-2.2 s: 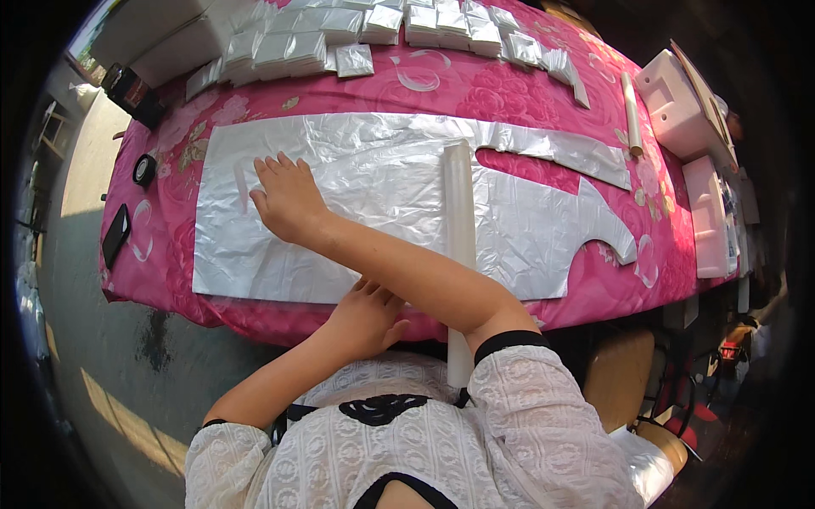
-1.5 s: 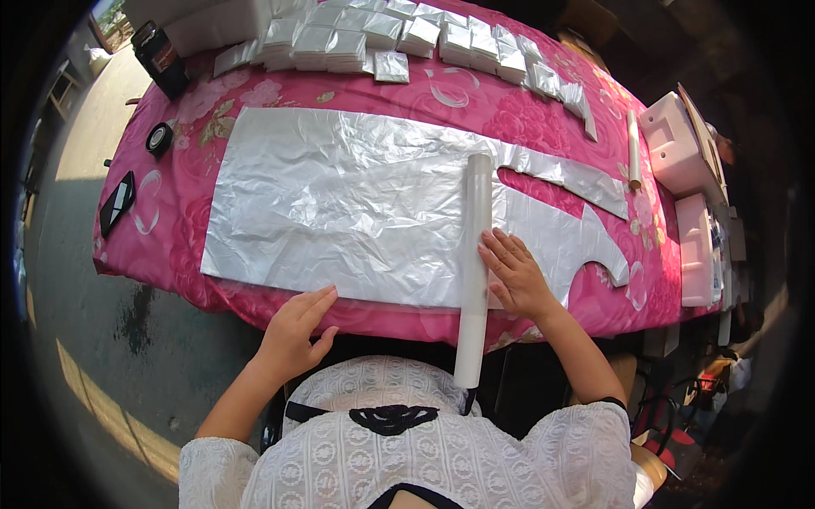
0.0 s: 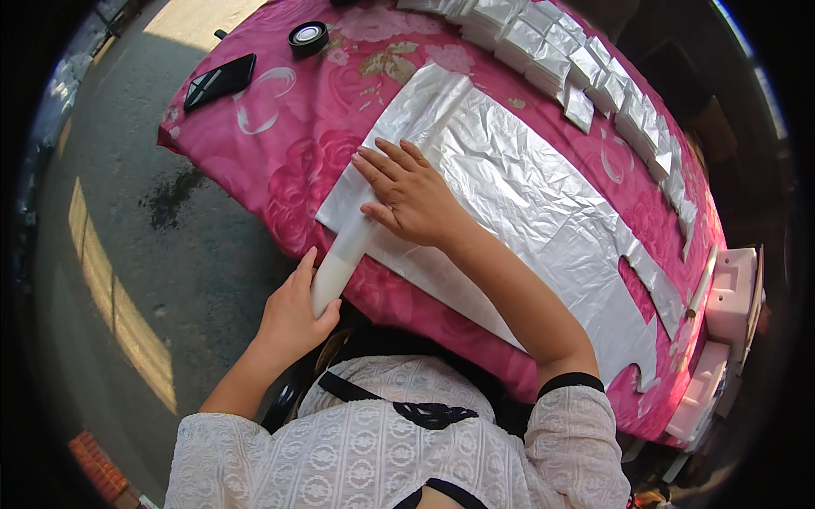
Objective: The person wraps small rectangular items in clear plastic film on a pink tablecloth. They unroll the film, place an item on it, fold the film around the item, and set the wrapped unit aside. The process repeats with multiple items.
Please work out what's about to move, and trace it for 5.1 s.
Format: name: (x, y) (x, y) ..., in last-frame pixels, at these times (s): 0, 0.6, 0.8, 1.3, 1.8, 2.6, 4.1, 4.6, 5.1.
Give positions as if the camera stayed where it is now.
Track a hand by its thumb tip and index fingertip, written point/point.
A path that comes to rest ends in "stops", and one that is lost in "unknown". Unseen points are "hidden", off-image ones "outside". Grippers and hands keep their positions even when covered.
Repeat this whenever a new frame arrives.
white plastic rolling tube: (385, 197) (474, 232) (496, 283) (478, 284) (459, 303) (430, 326) (604, 271) (542, 297) (587, 210)
thin translucent plastic apron: (407, 159) (506, 197) (533, 251) (514, 254) (486, 282) (553, 259) (543, 263) (540, 260) (534, 271)
left hand: (338, 308)/(313, 249) (434, 350)/(430, 314) (459, 382)/(462, 355) (458, 326)/(450, 320) (422, 359)/(427, 346) (358, 392)/(364, 369) (476, 363)/(516, 334) (476, 370)/(508, 334) (469, 361)/(501, 345)
right hand: (364, 207)/(357, 157) (492, 201)/(481, 170) (522, 251)/(508, 218) (479, 273)/(481, 259) (587, 216)/(576, 212) (626, 224)/(621, 229) (602, 310)/(619, 288) (566, 322)/(574, 296) (584, 262)/(586, 236)

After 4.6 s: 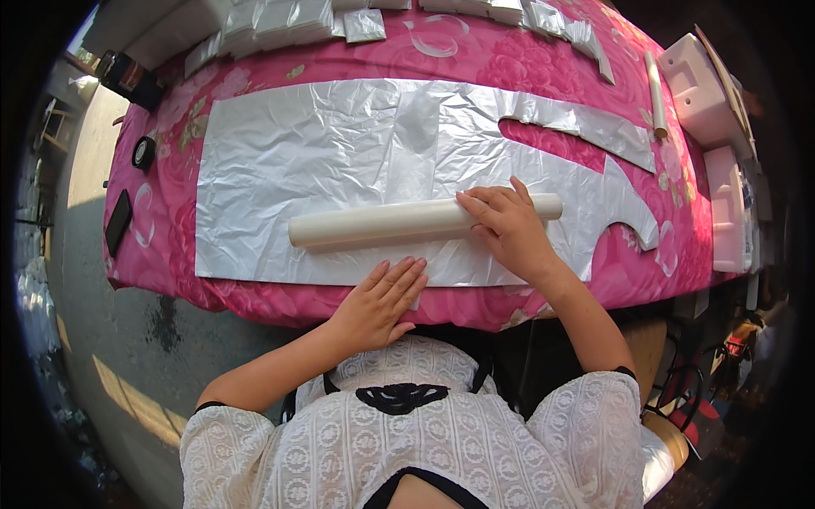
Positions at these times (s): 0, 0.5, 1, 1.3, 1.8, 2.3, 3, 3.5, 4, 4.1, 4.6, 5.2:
white plastic rolling tube: (427, 220) (417, 106) stops
thin translucent plastic apron: (410, 185) (405, 200) (408, 214) (409, 218) (412, 167) (413, 166) (420, 229) (414, 197) (417, 198) (417, 201) (423, 211) (373, 298)
left hand: (413, 327)/(422, 276) (392, 323)/(410, 292) (386, 312)/(392, 290) (378, 273)/(402, 226) (413, 228)/(401, 170) (412, 230)/(412, 181) (396, 266)/(416, 237) (398, 213)/(368, 166) (443, 225)/(419, 160) (448, 234)/(417, 165) (446, 268)/(422, 180) (359, 303)/(370, 243)
right hand: (480, 229)/(461, 197) (454, 156)/(430, 130) (434, 247)/(406, 223) (433, 242)/(412, 224) (435, 194)/(435, 205) (430, 208)/(421, 172) (442, 248)/(427, 236) (432, 206)/(446, 220) (433, 207)/(443, 218) (431, 209)/(441, 217) (461, 238)/(474, 230) (399, 309)/(397, 293)

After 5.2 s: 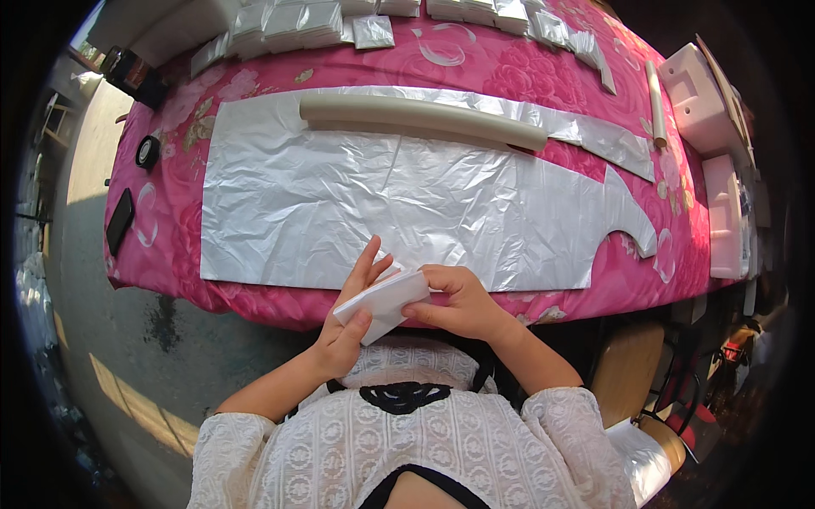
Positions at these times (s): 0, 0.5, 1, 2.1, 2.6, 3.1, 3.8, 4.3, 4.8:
white plastic rolling tube: (425, 117) (425, 117) (429, 123) (472, 228) (493, 236) (471, 226) (474, 227) (476, 219) (476, 219)
thin translucent plastic apron: (382, 304) (383, 21) (387, 37) stops
thin translucent plastic apron: (401, 191) (401, 191) (401, 191) (483, 200) (452, 199) (385, 188) (391, 185) (391, 180) (347, 185)
left hand: (370, 309)/(378, 250) (348, 268)/(348, 225) (363, 272)/(369, 238) (471, 279)/(484, 238) (430, 232)/(426, 233) (259, 207)/(261, 194) (449, 235)/(452, 191) (450, 235)/(451, 191) (462, 238)/(461, 193)
right hand: (406, 315)/(404, 300) (411, 28)/(409, 19) (476, 156)/(477, 122) (630, 229)/(634, 227) (454, 316)/(468, 278) (464, 323)/(479, 330) (471, 307)/(481, 322) (572, 102)/(555, 93) (297, 93)/(302, 80)

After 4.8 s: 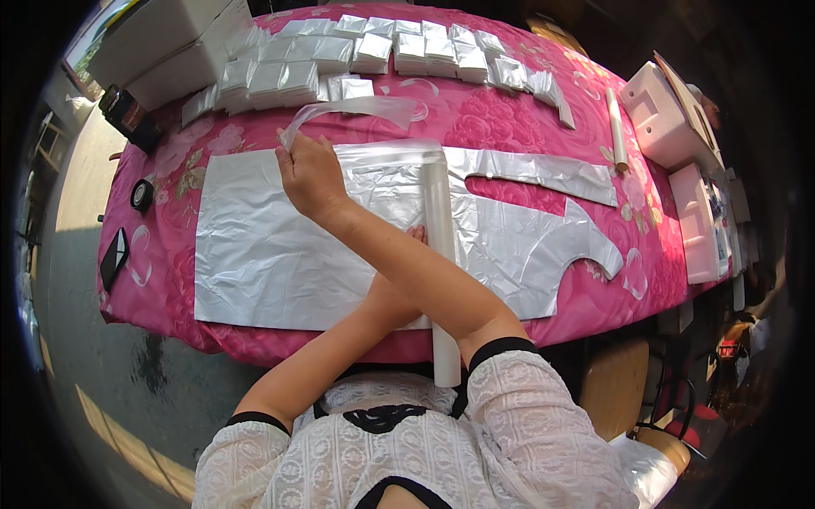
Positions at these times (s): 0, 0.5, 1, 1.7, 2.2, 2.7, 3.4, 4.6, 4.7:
white plastic rolling tube: (441, 255) (441, 255) (409, 264) (277, 267) (236, 266) (227, 271) (366, 266) (416, 265) (417, 265)
thin translucent plastic apron: (325, 235) (311, 231) (309, 239) (244, 230) (230, 231) (219, 232) (360, 238) (359, 231) (361, 231)
left hand: (431, 279)/(428, 238) (426, 277)/(423, 234) (285, 290)/(279, 250) (237, 357)/(229, 329) (261, 354)/(215, 323) (215, 386)/(263, 351) (312, 362)/(337, 334) (117, 314)/(124, 322) (117, 315)/(124, 323)
right hand: (278, 152)/(282, 139) (321, 306)/(305, 266) (386, 313)/(372, 264) (255, 283)/(235, 253) (230, 281)/(218, 256) (198, 238)/(213, 217) (345, 249)/(352, 226) (385, 256)/(387, 231) (386, 256)/(389, 230)

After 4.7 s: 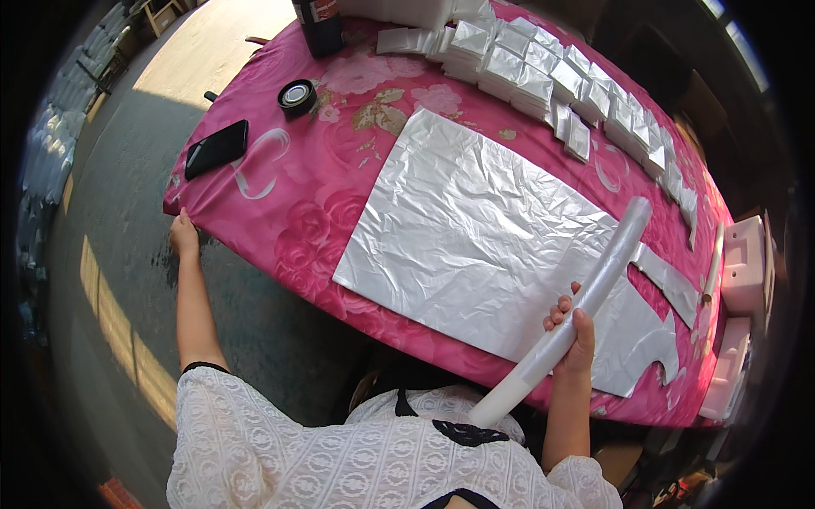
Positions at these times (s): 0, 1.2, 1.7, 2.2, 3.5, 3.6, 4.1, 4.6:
white plastic rolling tube: (576, 321) (571, 315) (500, 334) (491, 340) (573, 302) (573, 302) (584, 302) (558, 334)
thin translucent plastic apron: (595, 290) (609, 307) (544, 319) (528, 324) (548, 297) (547, 296) (549, 294) (545, 288)
left hand: (182, 206)/(185, 217) (560, 366)/(549, 364) (489, 378)/(475, 378) (468, 386)/(459, 382) (512, 391)/(538, 342) (510, 393)/(538, 342) (508, 390)/(538, 339) (499, 384)/(537, 356)
right hand: (579, 310)/(573, 283) (592, 325)/(580, 299) (608, 262)/(600, 256) (584, 273)/(579, 279) (587, 224)/(585, 231) (593, 221)/(590, 224) (587, 327)/(605, 298) (570, 347)/(576, 320)

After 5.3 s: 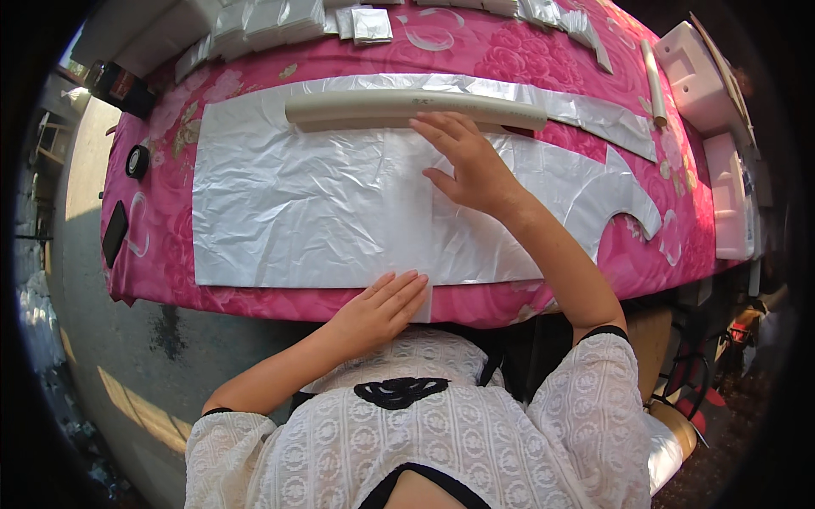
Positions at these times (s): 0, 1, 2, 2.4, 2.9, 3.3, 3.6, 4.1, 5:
thin translucent plastic apron: (409, 214) (409, 229) (409, 177) (411, 180) (413, 232) (413, 232) (403, 194) stops
left hand: (402, 321)/(425, 292) (386, 271)/(400, 234) (408, 244)/(403, 194) (389, 223)/(403, 193) (387, 263)/(407, 237) (389, 254)/(403, 231) (389, 214)/(363, 174) (420, 222)/(398, 161) (371, 328)/(380, 319)
right hand: (433, 169)/(415, 127) (435, 250)/(418, 236) (427, 219)/(426, 182) (439, 198)/(421, 180) (440, 247)/(426, 236) (441, 238)/(427, 228) (423, 198)/(435, 211) (422, 200)/(433, 211) (376, 214)/(376, 167)

